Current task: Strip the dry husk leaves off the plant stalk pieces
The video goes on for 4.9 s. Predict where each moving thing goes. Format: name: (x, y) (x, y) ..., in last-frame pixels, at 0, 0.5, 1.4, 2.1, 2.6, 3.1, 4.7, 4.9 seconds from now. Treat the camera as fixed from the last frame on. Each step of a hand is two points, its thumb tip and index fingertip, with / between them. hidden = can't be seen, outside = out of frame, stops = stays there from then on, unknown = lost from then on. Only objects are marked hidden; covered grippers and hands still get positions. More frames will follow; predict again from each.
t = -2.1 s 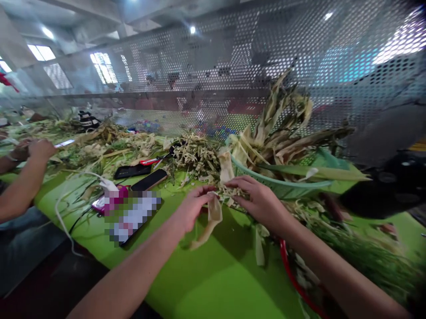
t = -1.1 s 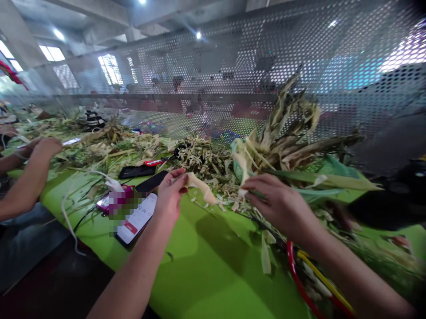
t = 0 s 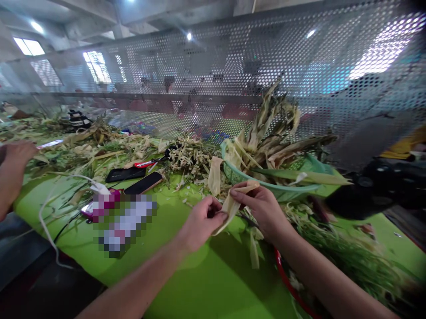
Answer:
pale dry corn husk: (232, 203) (234, 209) (236, 208) (216, 189) (219, 201) (220, 202) (296, 185) (218, 207)
left hand: (228, 215)/(221, 213) (231, 219)/(231, 217) (232, 220)/(226, 226) (212, 199)/(213, 200) (216, 201)/(214, 204) (217, 203)/(215, 207) (207, 193)/(204, 198) (215, 199)/(211, 203)
right hand: (230, 191)/(233, 193) (247, 177)/(247, 180) (249, 177)/(251, 183) (234, 188)/(235, 193) (219, 203)/(219, 205) (218, 205)/(219, 207) unknown

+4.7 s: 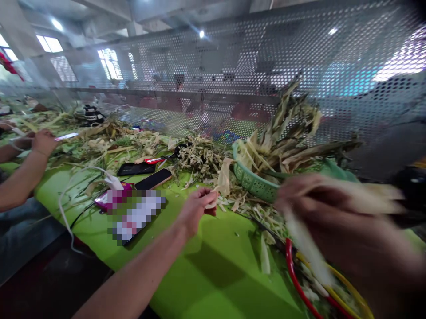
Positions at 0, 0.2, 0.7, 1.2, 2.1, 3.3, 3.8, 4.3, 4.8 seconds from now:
pale dry corn husk: (319, 191) (231, 207) (238, 205) (236, 196) (213, 181) (215, 186) (219, 176) (204, 175) (214, 180)
left hand: (220, 193)/(216, 198) (228, 199)/(223, 203) (236, 206)/(241, 207) (224, 213)/(227, 214) (218, 188)/(214, 191) (219, 194)/(219, 196) (206, 183)/(204, 189) (208, 182)/(210, 186) (225, 194)/(222, 193)

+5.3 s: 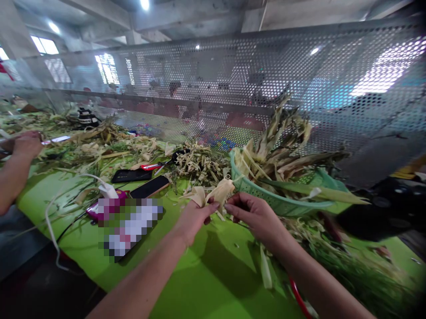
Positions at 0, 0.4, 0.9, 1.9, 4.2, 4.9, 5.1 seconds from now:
pale dry corn husk: (213, 193) (207, 188) (226, 196) (228, 197) (203, 189) (231, 210) (235, 212)
left hand: (221, 203)/(216, 203) (213, 194)/(208, 198) (226, 206)/(222, 207) (225, 206)/(224, 210) (209, 198)/(206, 205) (234, 224)/(228, 222) (233, 227)/(227, 224)
right hand: (226, 205)/(230, 209) (287, 173)/(287, 180) (232, 202)/(224, 189) (248, 192)/(247, 193) unknown

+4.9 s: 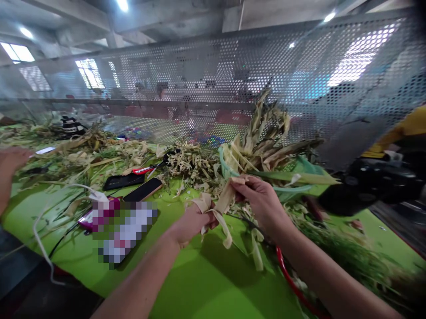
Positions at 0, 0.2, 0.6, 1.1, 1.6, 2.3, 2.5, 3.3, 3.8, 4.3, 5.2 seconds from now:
pale dry corn husk: (220, 203) (223, 204) (225, 205) (221, 198) (194, 193) (198, 197) (197, 197) (186, 213) (230, 245) (237, 308) (235, 285)
left hand: (224, 215)/(218, 215) (223, 218)/(219, 216) (224, 222)/(219, 220) (217, 206)/(216, 213) (201, 189)/(209, 195) (211, 196)/(219, 200) (208, 194)/(215, 198) (156, 174)/(163, 186) (216, 216)/(220, 219) (220, 315)/outside (205, 291)/(204, 305)
right hand: (231, 181)/(231, 187) (238, 177)/(236, 180) (246, 172)/(246, 180) (249, 169)/(247, 172) (204, 207)/(206, 213) (207, 219)/(202, 213) (209, 215)/(209, 221) (208, 229)/(220, 245) (256, 255)/(268, 284) (251, 318)/outside (280, 281)/(271, 263)

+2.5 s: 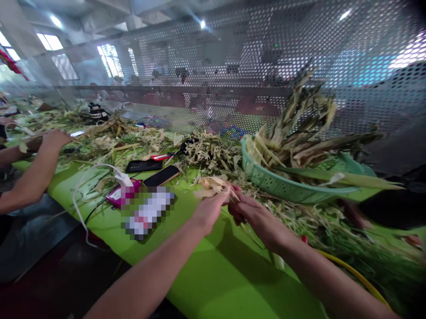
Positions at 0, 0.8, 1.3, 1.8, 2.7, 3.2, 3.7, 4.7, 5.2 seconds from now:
pale dry corn husk: (218, 188) (206, 202) (257, 240) (263, 301) (261, 279) (254, 254) (259, 276) (251, 272) (237, 254)
left hand: (231, 185)/(238, 190) (177, 161)/(183, 173) (246, 208)/(246, 212) (243, 304)/(243, 312) (225, 278)/(221, 290) (223, 275)/(218, 286) (224, 281)/(223, 290) (223, 280)/(226, 278) (219, 275)/(222, 274)
right hand: (231, 206)/(231, 212) (230, 221)/(241, 238) (292, 255)/(299, 286) (286, 316)/outside (328, 288)/(310, 266) unknown

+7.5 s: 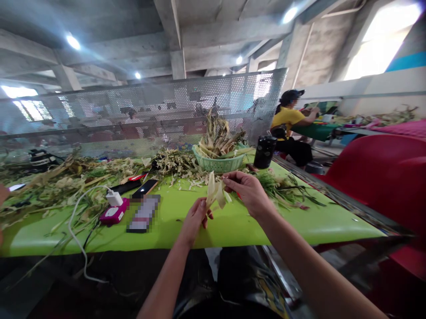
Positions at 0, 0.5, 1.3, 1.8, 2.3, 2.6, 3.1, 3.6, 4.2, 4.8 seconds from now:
pale dry corn husk: (212, 194) (211, 197) (217, 196) (224, 194) (223, 201) (215, 189) (211, 185) (209, 188) (220, 193) (220, 192)
left hand: (205, 200)/(211, 202) (213, 184)/(215, 189) (212, 189)/(214, 188) (215, 186)/(221, 187) (230, 185)/(232, 191) (221, 173)/(224, 179) (212, 168)/(216, 171) (216, 176)/(220, 181) (221, 180)/(222, 184) (225, 180)/(224, 186)
right hand: (223, 179)/(223, 179) (219, 180)/(220, 179) (219, 181)/(219, 180) (220, 180)/(221, 180) (223, 176)/(224, 177) (230, 178)/(230, 173) (222, 196)/(226, 195) (232, 193)/(229, 195) (231, 179)/(231, 179) (230, 182)/(229, 181)

